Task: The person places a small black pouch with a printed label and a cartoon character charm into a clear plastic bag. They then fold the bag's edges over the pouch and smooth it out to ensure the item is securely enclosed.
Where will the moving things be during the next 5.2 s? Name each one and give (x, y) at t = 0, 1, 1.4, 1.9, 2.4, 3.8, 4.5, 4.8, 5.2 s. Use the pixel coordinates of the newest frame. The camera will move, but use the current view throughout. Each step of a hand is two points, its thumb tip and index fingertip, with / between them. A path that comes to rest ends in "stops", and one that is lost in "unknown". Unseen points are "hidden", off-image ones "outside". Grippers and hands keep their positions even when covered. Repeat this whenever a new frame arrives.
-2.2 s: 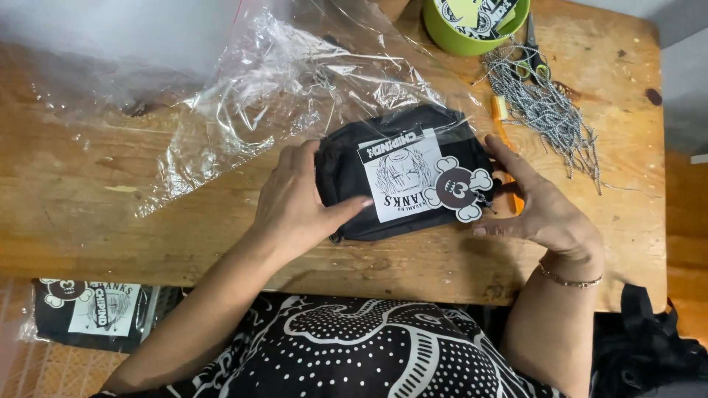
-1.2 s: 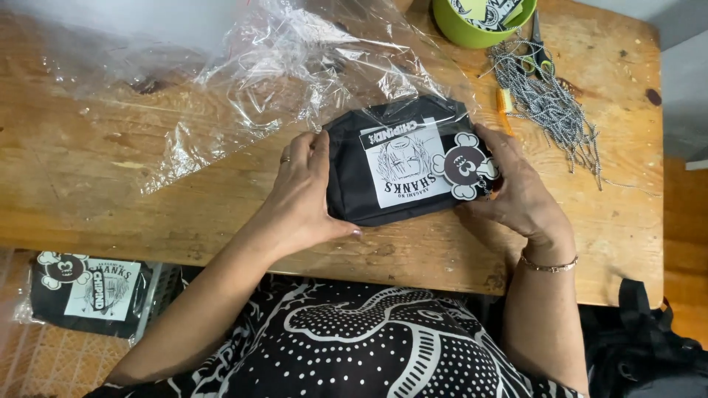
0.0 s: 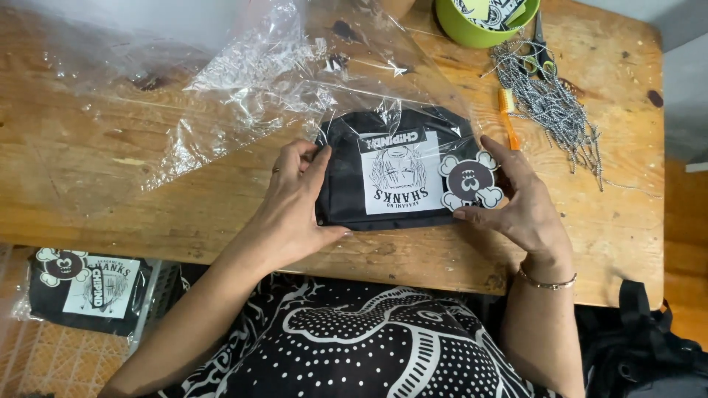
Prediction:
black pouch with label and charm: (398, 169) (397, 170) (397, 170) (398, 171) (401, 173) (396, 178) (388, 191) (380, 185) (380, 184)
clear plastic bag: (374, 75) (374, 79) (375, 81) (377, 83) (380, 91) (380, 97) (376, 105) (369, 103) (369, 105)
left hand: (343, 239)/(326, 152) (350, 244)/(331, 158) (348, 239)/(327, 160) (348, 236)/(328, 162) (346, 227)/(326, 170) (350, 234)/(315, 149) (339, 189)/(321, 164) (325, 188)/(305, 152) (342, 255)/(288, 143)
right hand: (456, 216)/(485, 138) (473, 220)/(473, 182) (470, 227)/(466, 178) (484, 160)/(478, 148) (497, 179)/(494, 175) (485, 212)/(482, 174) (474, 193)/(481, 185) (495, 249)/(487, 184) (464, 242)/(474, 183)

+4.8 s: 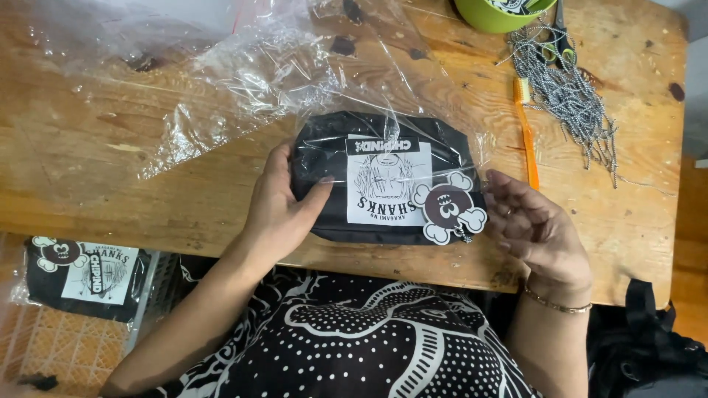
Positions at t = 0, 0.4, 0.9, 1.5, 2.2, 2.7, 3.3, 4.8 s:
black pouch with label and charm: (387, 178) (388, 176) (389, 172) (394, 171) (408, 161) (423, 149) (424, 143) (453, 152)
clear plastic bag: (378, 91) (378, 92) (379, 92) (381, 96) (389, 95) (395, 89) (398, 85) (375, 109)
left hand: (330, 180)/(310, 141) (346, 250)/(292, 132) (335, 237)/(300, 152) (337, 237)/(311, 182) (344, 216)/(344, 182) (366, 229)/(355, 176) (429, 200)/(437, 139) (419, 155)/(427, 101)
right hand: (505, 247)/(498, 178) (472, 239)/(485, 177) (473, 239)/(487, 175) (476, 218)/(489, 202) (481, 216)/(505, 177) (492, 203)/(512, 182) (429, 213)/(420, 196) (494, 194)/(509, 216)

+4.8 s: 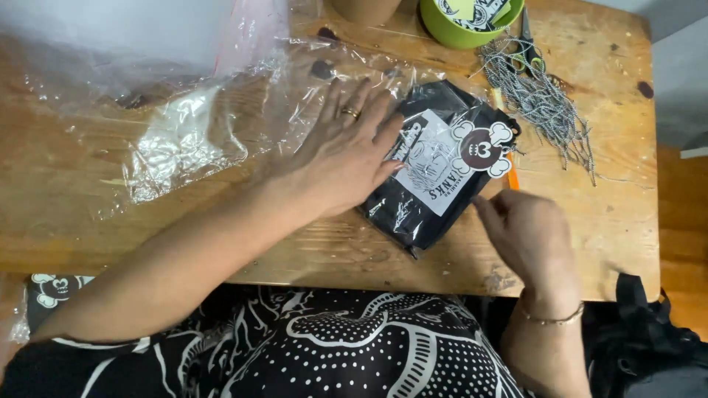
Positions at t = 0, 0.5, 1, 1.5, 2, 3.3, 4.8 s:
black pouch with label and charm: (431, 164) (436, 156) (436, 144) (428, 142) (408, 145) (393, 147) (387, 146)
clear plastic bag: (354, 127) (348, 135) (345, 139) (342, 142) (332, 145) (327, 151) (327, 157)
left hand: (397, 169)/(401, 118) (386, 159)/(385, 95) (388, 193)/(399, 87) (430, 55)/(397, 65) (434, 58)/(407, 58) (419, 52)/(421, 54) (422, 56)/(421, 56)
right hand: (475, 200)/(491, 221) (474, 182)/(483, 173) (486, 161)/(489, 147) (483, 156)/(480, 141) (464, 157)/(461, 140) (453, 155)/(442, 136) (438, 207)/(441, 198)

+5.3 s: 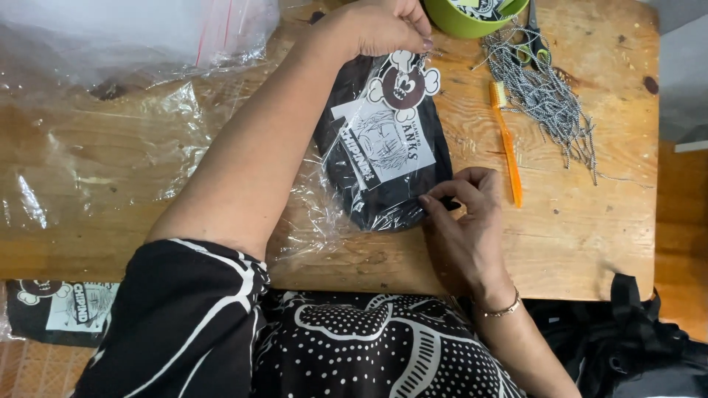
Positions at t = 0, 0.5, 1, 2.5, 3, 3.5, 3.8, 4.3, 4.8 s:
black pouch with label and charm: (382, 140) (378, 139) (383, 143) (385, 160) (388, 161) (380, 156) (372, 140) (386, 135) (390, 138)
clear plastic bag: (321, 153) (325, 154) (331, 154) (342, 154) (335, 157) (328, 146) (324, 125) (323, 118) (322, 127)
left hand: (429, 49)/(425, 40) (422, 43)/(415, 43) (437, 32)/(422, 38) (468, 83)/(482, 88) (472, 103)/(479, 50) (478, 113)/(483, 126) (505, 117)/(503, 125) (464, 159)/(437, 162) (477, 157)/(456, 161)
right hand: (424, 200)/(430, 195) (450, 196)/(457, 198) (458, 192)/(462, 188) (444, 177)/(439, 152) (456, 168)/(450, 154) (447, 173)/(448, 168) (447, 169)/(447, 160) (451, 170)/(448, 157) (452, 160)/(446, 152)

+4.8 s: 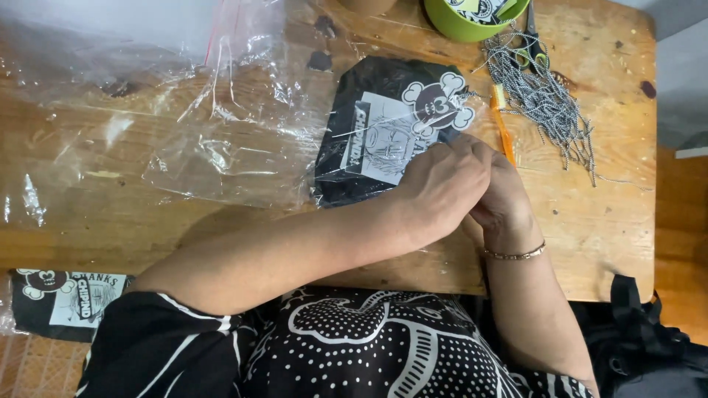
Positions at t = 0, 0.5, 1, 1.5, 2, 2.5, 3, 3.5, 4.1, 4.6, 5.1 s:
black pouch with label and charm: (393, 137) (403, 133) (395, 144) (389, 145) (381, 138) (387, 139) (399, 139) (396, 136) (406, 130) (413, 133) (402, 135)
clear plastic bag: (326, 126) (337, 130) (331, 135) (327, 138) (326, 127) (339, 120) (348, 118) (347, 116) (359, 113) (363, 126) (362, 134)
left hand: (478, 155)/(457, 159) (475, 190)/(469, 196) (507, 98)/(512, 61) (480, 97)/(477, 70) (498, 105)/(495, 107) (437, 164)/(433, 172) (443, 196)/(436, 194) (456, 192)/(450, 200) (437, 206)/(426, 211) (461, 218)/(462, 216) (486, 216)/(493, 205)
right hand: (454, 161)/(448, 153) (468, 147)/(456, 135) (456, 159)/(449, 142) (449, 176)/(448, 163) (453, 167)/(453, 152) (458, 157)/(456, 140) (452, 163)/(461, 142) (440, 171)/(447, 125) (456, 164)/(459, 149) (444, 172)/(462, 126) (464, 176)/(450, 164)

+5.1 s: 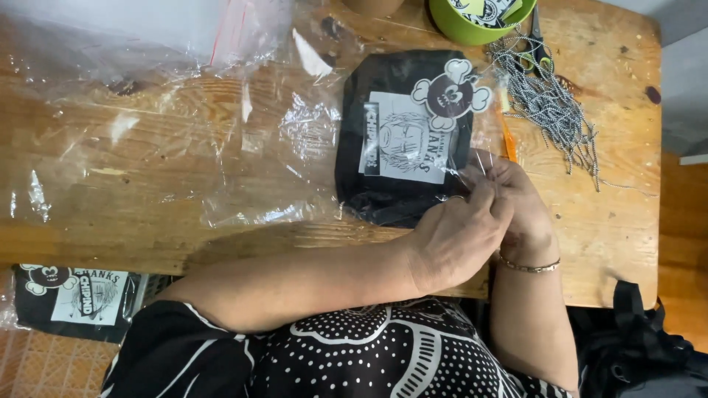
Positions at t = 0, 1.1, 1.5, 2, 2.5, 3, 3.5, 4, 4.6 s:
black pouch with label and charm: (405, 137) (383, 156) (373, 151) (367, 155) (364, 133) (364, 128) (364, 138) (364, 139) (357, 131)
clear plastic bag: (365, 135) (366, 150) (367, 145) (372, 152) (365, 139) (366, 130) (370, 140) (371, 148) (373, 146)
left hand: (488, 219)/(495, 208) (446, 62)/(458, 53) (486, 88)/(505, 89) (424, 136)/(444, 86) (456, 217)/(432, 136) (455, 231)/(436, 141) (456, 233)/(442, 139) (449, 194)/(428, 111) (452, 201)/(429, 120)
right hand: (466, 178)/(453, 166) (439, 175)/(445, 175) (427, 178)/(426, 149) (433, 194)/(435, 206) (417, 193)/(403, 166) (414, 184)/(422, 180) (426, 209)/(421, 192) (442, 193)/(427, 181) (408, 179)/(417, 179)

